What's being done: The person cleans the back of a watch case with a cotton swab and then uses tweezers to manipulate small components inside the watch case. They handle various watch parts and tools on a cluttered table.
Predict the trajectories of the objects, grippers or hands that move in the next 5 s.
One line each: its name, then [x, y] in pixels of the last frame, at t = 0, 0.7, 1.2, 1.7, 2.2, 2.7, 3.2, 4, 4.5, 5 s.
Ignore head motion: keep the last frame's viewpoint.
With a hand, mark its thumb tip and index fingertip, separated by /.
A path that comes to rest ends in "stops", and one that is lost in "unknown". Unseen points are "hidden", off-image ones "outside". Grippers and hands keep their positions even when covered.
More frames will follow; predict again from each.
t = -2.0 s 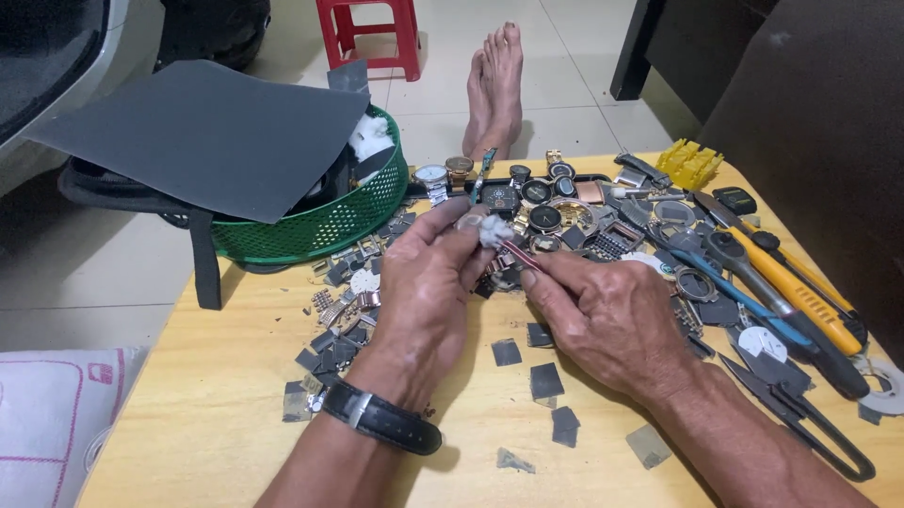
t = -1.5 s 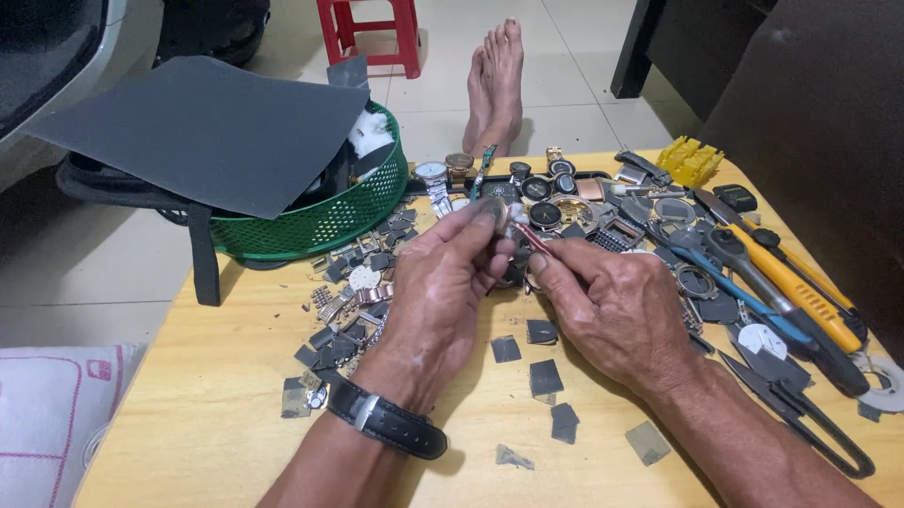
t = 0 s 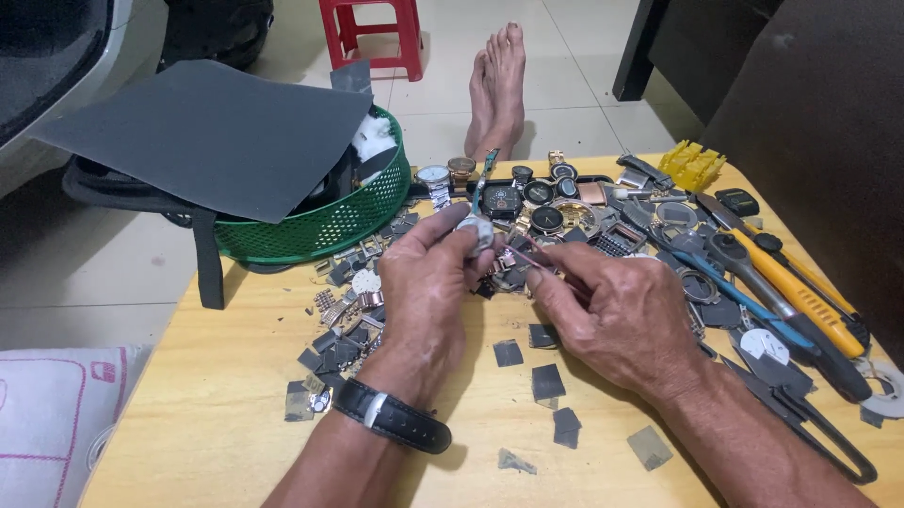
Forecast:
red tweezers: [530, 257] [534, 245] [541, 240] [524, 252] [541, 236] [540, 236] [524, 250] [554, 233] [543, 242] [519, 242]
grey-white cotton wad: [480, 231] [504, 225] [514, 216] [500, 235] [517, 213] [516, 213] [495, 226] [528, 212] [509, 211] [489, 209]
small round watch case: [473, 234] [496, 237] [506, 236] [502, 227] [492, 226] [506, 236] [487, 219] [418, 207] hidden hidden
left hand: [470, 233]/[459, 205] [482, 245]/[486, 206] [494, 253]/[491, 207] [486, 230]/[495, 200] [488, 242]/[481, 202] [504, 245]/[466, 188] [478, 228]/[479, 212] [419, 214]/[425, 194] [518, 206]/[509, 219] [501, 230]/[488, 204]
right hand: [538, 265]/[534, 260] [543, 265]/[532, 256] [552, 254]/[543, 250] [534, 262]/[523, 254] [553, 247]/[544, 245] [550, 249]/[541, 247] [540, 266]/[526, 262] [566, 250]/[556, 249] [549, 256]/[542, 252] [524, 247]/[518, 240]

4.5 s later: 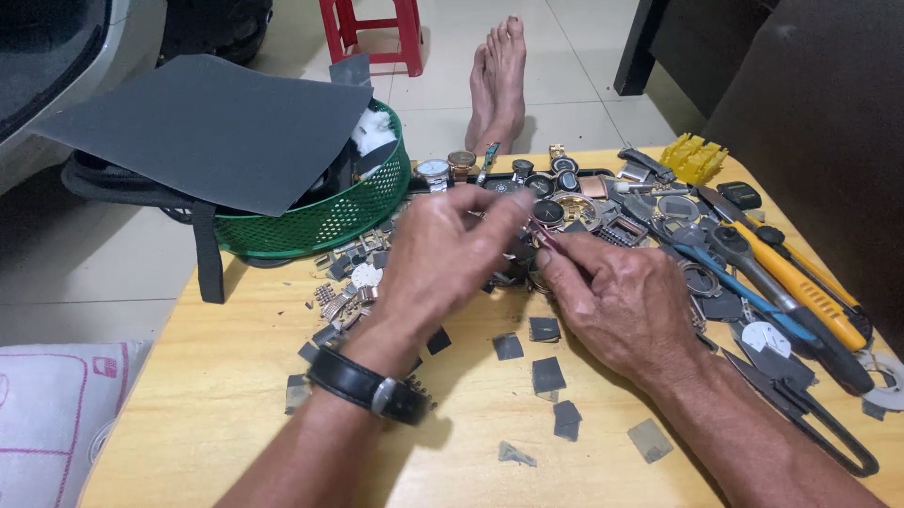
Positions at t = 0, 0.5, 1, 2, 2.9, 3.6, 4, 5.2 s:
red tweezers: [544, 237] [520, 237] [458, 210] [478, 181] [593, 205] [574, 203] [583, 213] [583, 213]
grey-white cotton wad: [510, 206] [490, 205] [419, 181] hidden hidden hidden hidden hidden
rose-gold watch with link bracelet: [377, 293] [377, 293] [377, 293] [377, 293] [441, 273] [456, 218] [478, 239] [524, 245]
small dark sandpaper square: [507, 346] [507, 346] [507, 346] [507, 346] [507, 346] [507, 346] [501, 347] [576, 237]
left hand: [519, 202]/[510, 215] [502, 226]/[489, 200] [423, 186]/[408, 173] [373, 185]/[359, 155] [442, 296]/[428, 267] [455, 214]/[455, 192] [482, 223]/[486, 214] [532, 270]/[524, 229]
right hand: [551, 251]/[543, 248] [525, 243]/[519, 236] [483, 227]/[479, 227] [495, 201]/[494, 205] [606, 219]/[613, 214] [558, 249]/[544, 241] [509, 342]/[511, 328] [599, 247]/[604, 249]

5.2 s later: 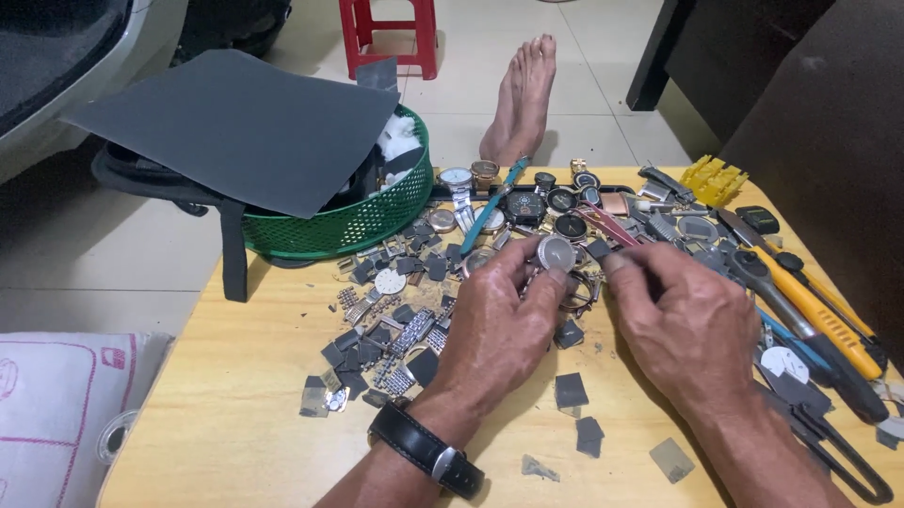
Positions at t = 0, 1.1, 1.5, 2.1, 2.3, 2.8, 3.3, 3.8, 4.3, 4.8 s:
rose-gold watch with link bracelet: [557, 255] [598, 279] [603, 282] [596, 288] [602, 295] [597, 305] [600, 299] [603, 296] [599, 285] [567, 294]
small dark sandpaper square: [599, 250] [600, 253] [599, 254] [590, 267] [594, 265] [584, 277] [592, 275] [597, 266] [598, 256] hidden
left hand: [556, 280]/[548, 239] [582, 292]/[593, 281] [583, 295]/[594, 284] [580, 300]/[581, 295] [589, 306]/[586, 301] [589, 313]/[585, 309] [581, 310]/[585, 298] [581, 309]/[589, 294] [581, 312]/[588, 280] [579, 305]/[589, 289]
right hand: [621, 261]/[625, 262] [619, 261]/[605, 265] [622, 261]/[605, 261] [609, 275]/[592, 275] [608, 265]/[601, 280] [602, 273]/[595, 285] [612, 275]/[595, 279] [618, 273]/[599, 274] [625, 265]/[598, 258] [592, 273]/[579, 267]

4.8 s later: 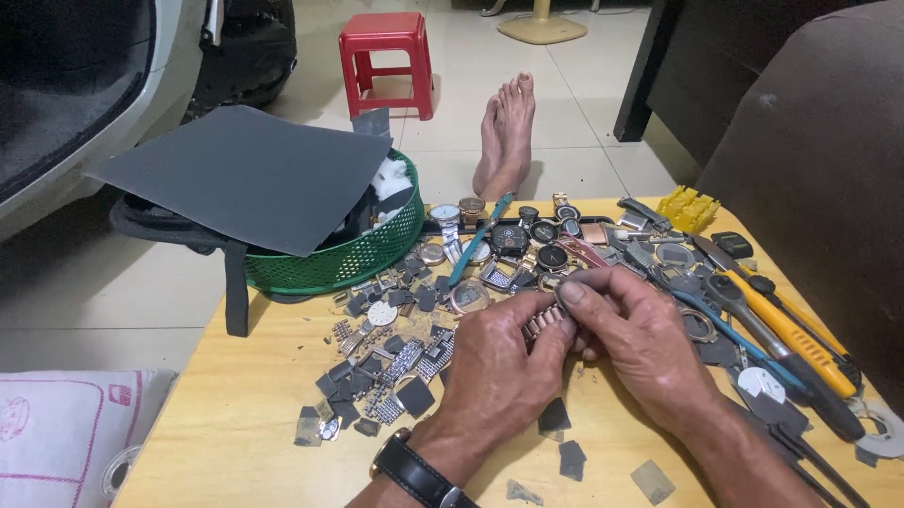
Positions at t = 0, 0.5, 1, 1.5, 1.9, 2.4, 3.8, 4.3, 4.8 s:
rose-gold watch with link bracelet: [551, 319] [551, 318] [584, 312] [596, 320] [590, 303] [591, 297] [562, 306] [565, 296] [560, 312]
left hand: [560, 329]/[570, 313] [559, 329]/[567, 316] [560, 332]/[575, 313] [566, 334]/[586, 317] [561, 323]/[576, 295] [567, 316]/[578, 290] [553, 319]/[562, 307] [549, 310]/[559, 301] [561, 322]/[570, 316]
right hand: [574, 298]/[563, 292] [575, 298]/[563, 295] [592, 290]/[578, 297] [594, 288]/[593, 300] [617, 283]/[593, 283] [615, 275]/[590, 272] [582, 303]/[557, 280] [585, 295]/[557, 283] [579, 295]/[570, 293]

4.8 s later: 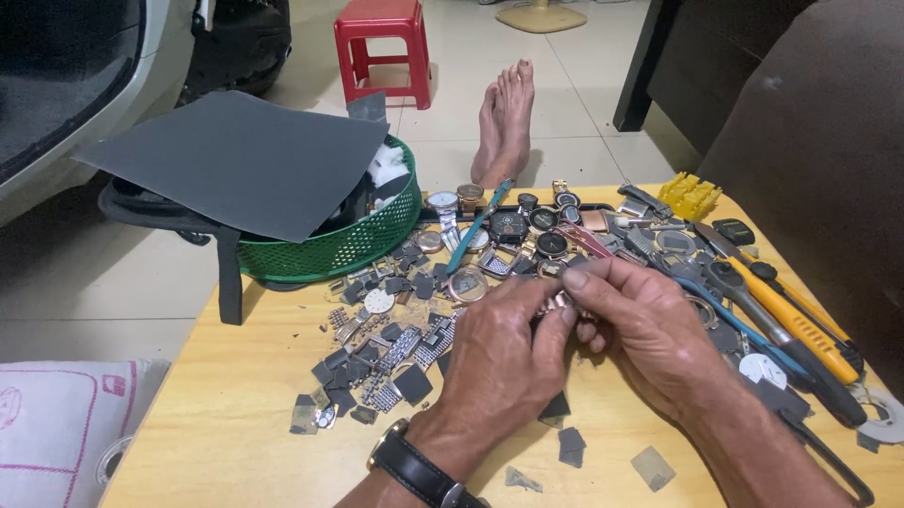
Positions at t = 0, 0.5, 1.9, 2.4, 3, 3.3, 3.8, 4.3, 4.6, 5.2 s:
rose-gold watch with link bracelet: [559, 301] [579, 290] [582, 292] [560, 300] [561, 287] [561, 281] [568, 280] [570, 283] [570, 278] [574, 294]
left hand: [560, 311]/[569, 305] [555, 304]/[563, 284] [566, 304]/[575, 268] [554, 312]/[568, 320] [544, 299]/[546, 284] [539, 292]/[544, 273] [564, 304]/[565, 289] [562, 309]/[568, 305] [557, 302]/[570, 285] [557, 313]/[572, 298]
right hand: [578, 284]/[569, 282] [603, 279]/[573, 257] [600, 271]/[571, 264] [575, 284]/[565, 287] [585, 292]/[559, 269] [597, 279]/[574, 257] [591, 265]/[576, 272] [596, 255]/[586, 275] [599, 255]/[574, 277] [583, 262]/[580, 282]

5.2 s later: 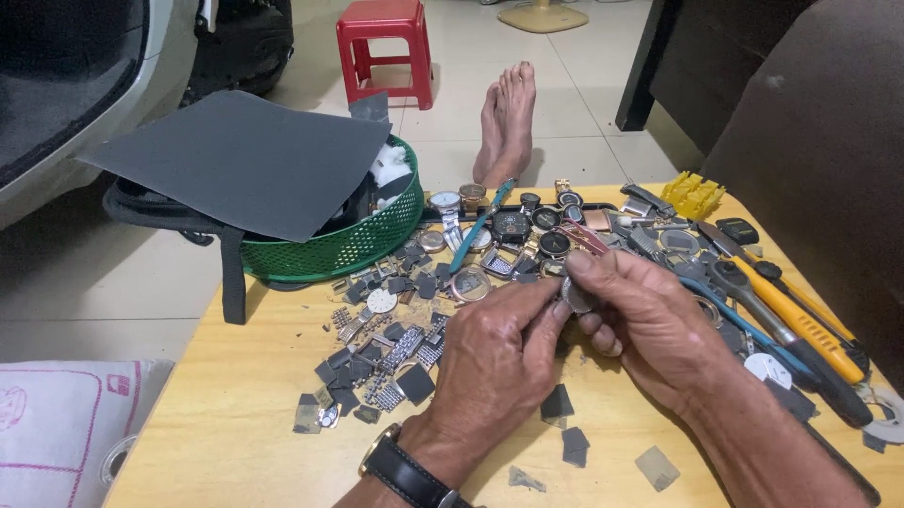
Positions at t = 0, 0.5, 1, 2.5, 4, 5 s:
left hand: [558, 313]/[573, 298] [547, 305]/[557, 282] [551, 307]/[565, 293] [558, 320]/[565, 301] [571, 318]/[564, 287] [561, 306]/[561, 306]
right hand: [584, 262]/[580, 282] [600, 261]/[570, 270] [605, 261]/[574, 268] [581, 278]/[578, 296] [596, 282]/[579, 289] [590, 272]/[571, 277]

